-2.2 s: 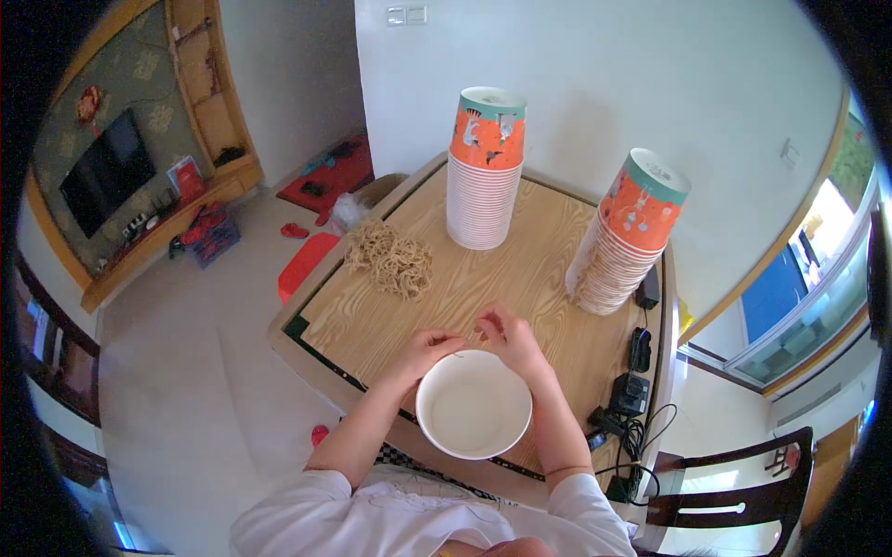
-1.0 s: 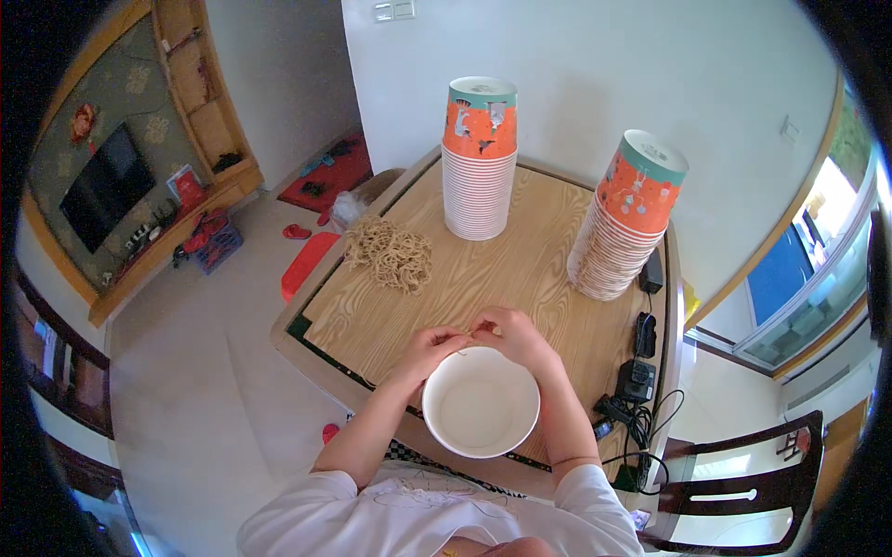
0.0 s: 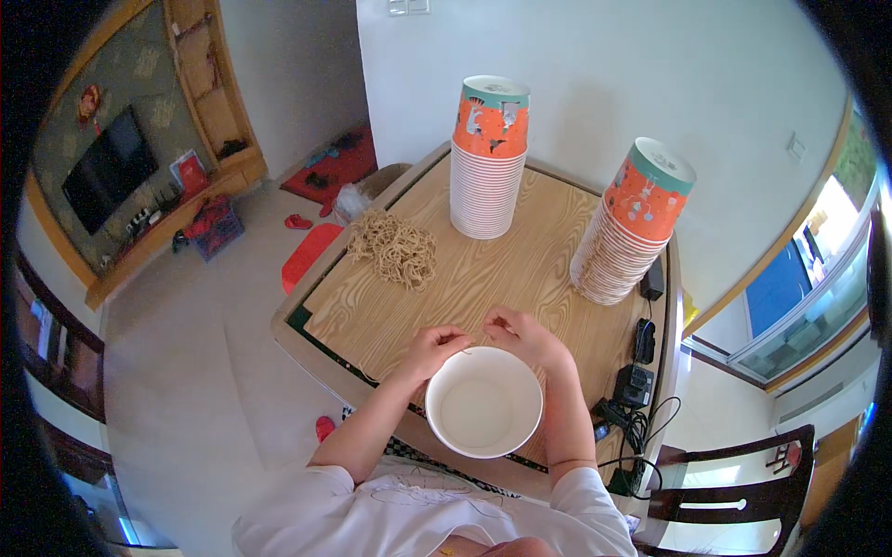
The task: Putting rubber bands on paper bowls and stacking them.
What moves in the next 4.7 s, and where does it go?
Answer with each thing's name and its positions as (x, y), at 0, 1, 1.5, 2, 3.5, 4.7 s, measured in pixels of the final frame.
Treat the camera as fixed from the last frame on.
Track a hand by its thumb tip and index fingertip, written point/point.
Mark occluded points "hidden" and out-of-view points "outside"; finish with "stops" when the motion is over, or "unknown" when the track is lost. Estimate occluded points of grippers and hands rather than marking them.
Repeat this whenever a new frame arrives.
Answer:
right hand: (490, 330)/(491, 328) (480, 337)/(482, 333) (486, 341)/(486, 336) (480, 339)/(481, 331) (474, 336)/(477, 332) (468, 339)/(472, 335)

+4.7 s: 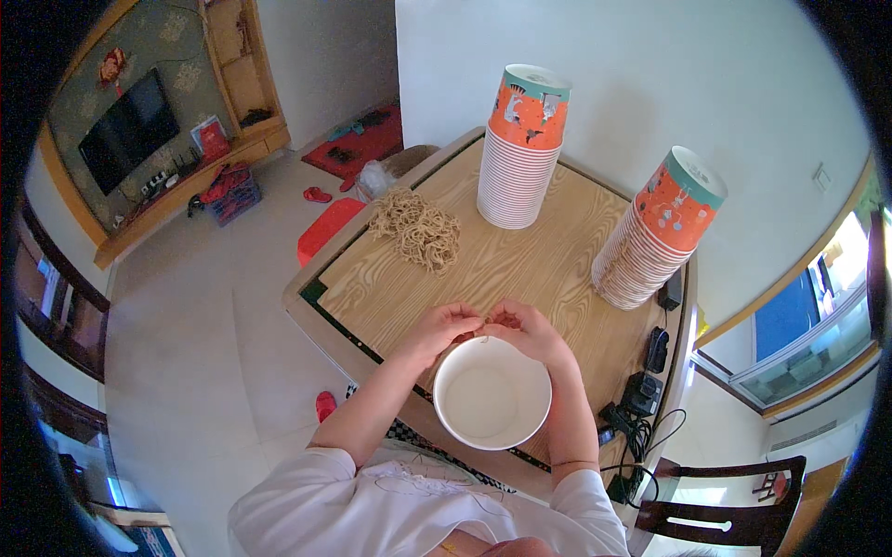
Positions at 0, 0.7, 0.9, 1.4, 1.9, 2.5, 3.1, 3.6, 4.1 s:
left hand: (478, 319)/(478, 319) (479, 320)/(480, 317) (481, 324)/(482, 320) (475, 315)/(478, 316) (476, 321)/(479, 319) (477, 319)/(477, 317) (464, 302)/(465, 303) (464, 305)/(462, 306) (480, 327)/(482, 319)
right hand: (488, 328)/(491, 325) (494, 323)/(494, 322) (494, 323)/(494, 322) (494, 322)/(494, 322) (495, 322)/(495, 322) (495, 320)/(496, 321) (485, 341)/(475, 336) (488, 337)/(478, 339) (490, 330)/(492, 325)

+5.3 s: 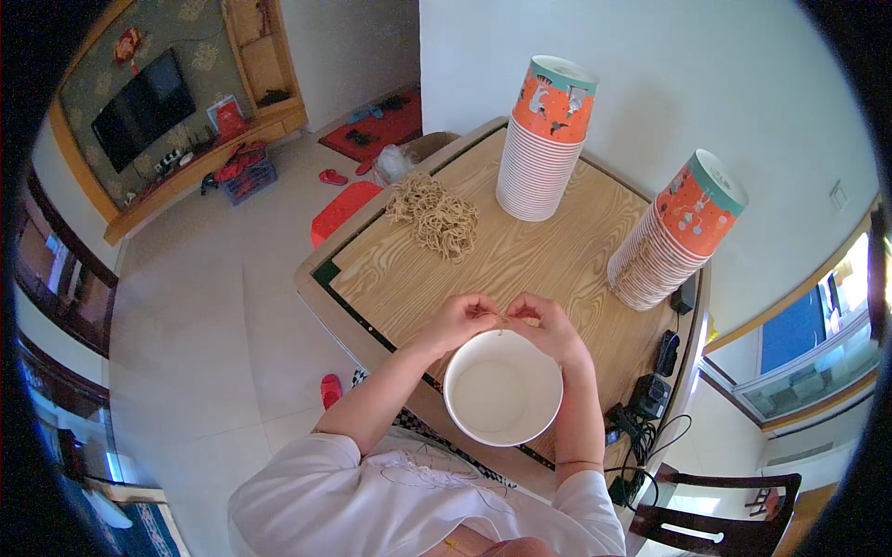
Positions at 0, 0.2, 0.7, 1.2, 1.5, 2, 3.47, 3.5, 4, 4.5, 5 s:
orange paper bowl with white inside: (503, 387) (503, 386) (503, 386) (502, 386) (504, 386) (499, 385) (512, 410) (511, 411) (499, 421) (505, 368) (514, 334)
piece of tan twine: (502, 322) (500, 320) (502, 316) (506, 312) (509, 315) (500, 314) (507, 340) (506, 340) (502, 356) (430, 290) (441, 333)
left hand: (496, 320)/(497, 316) (495, 317)/(495, 316) (496, 317)/(495, 315) (504, 313)/(505, 305) (504, 325)/(502, 315) (499, 315)/(497, 313) (500, 331)/(504, 332) (499, 331)/(503, 333) (492, 348)/(491, 347) (387, 289)/(406, 287) (435, 314)/(449, 300)
right hand: (505, 322)/(510, 317) (509, 318)/(510, 312) (511, 314)/(511, 311) (517, 307)/(517, 305) (522, 301)/(523, 301) (501, 326)/(503, 323) (506, 339)/(503, 330) (505, 340)/(503, 331) (514, 363)/(508, 355) (541, 336)/(537, 331) (509, 387)/(509, 373)

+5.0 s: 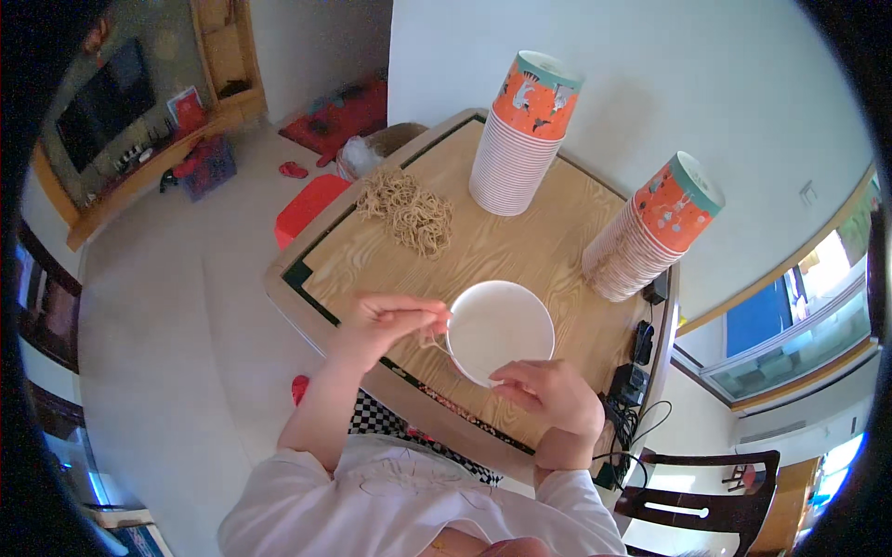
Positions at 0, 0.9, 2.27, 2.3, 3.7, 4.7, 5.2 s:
piece of tan twine: (433, 338) (509, 322) (521, 308) (522, 307) (513, 322) (502, 322) (506, 330)
left hand: (426, 319)/(439, 304) (493, 319)/(495, 316) (522, 313)/(523, 305) (522, 312)/(523, 306) (515, 320)/(511, 317) (503, 321)/(499, 317) (508, 319)/(503, 315)
right hand: (503, 388)/(502, 374) (529, 324)/(530, 313) (534, 312)/(535, 302) (534, 312)/(535, 302) (648, 495)/(644, 496) (641, 502)/(640, 506) (641, 506)/(641, 513)

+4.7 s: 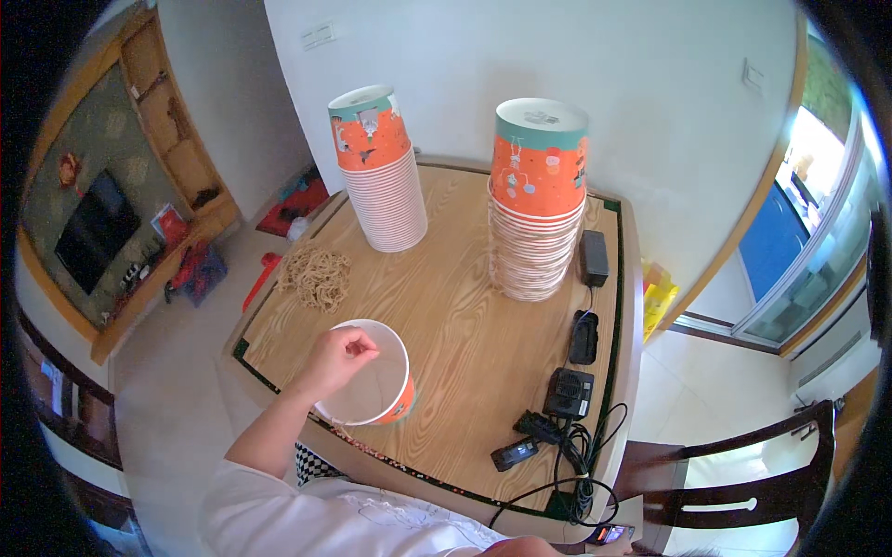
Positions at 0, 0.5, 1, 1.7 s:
right hand: (680, 504)/(681, 508) (682, 507)/(686, 514) (710, 500)/(717, 508) (420, 300)/(413, 272)

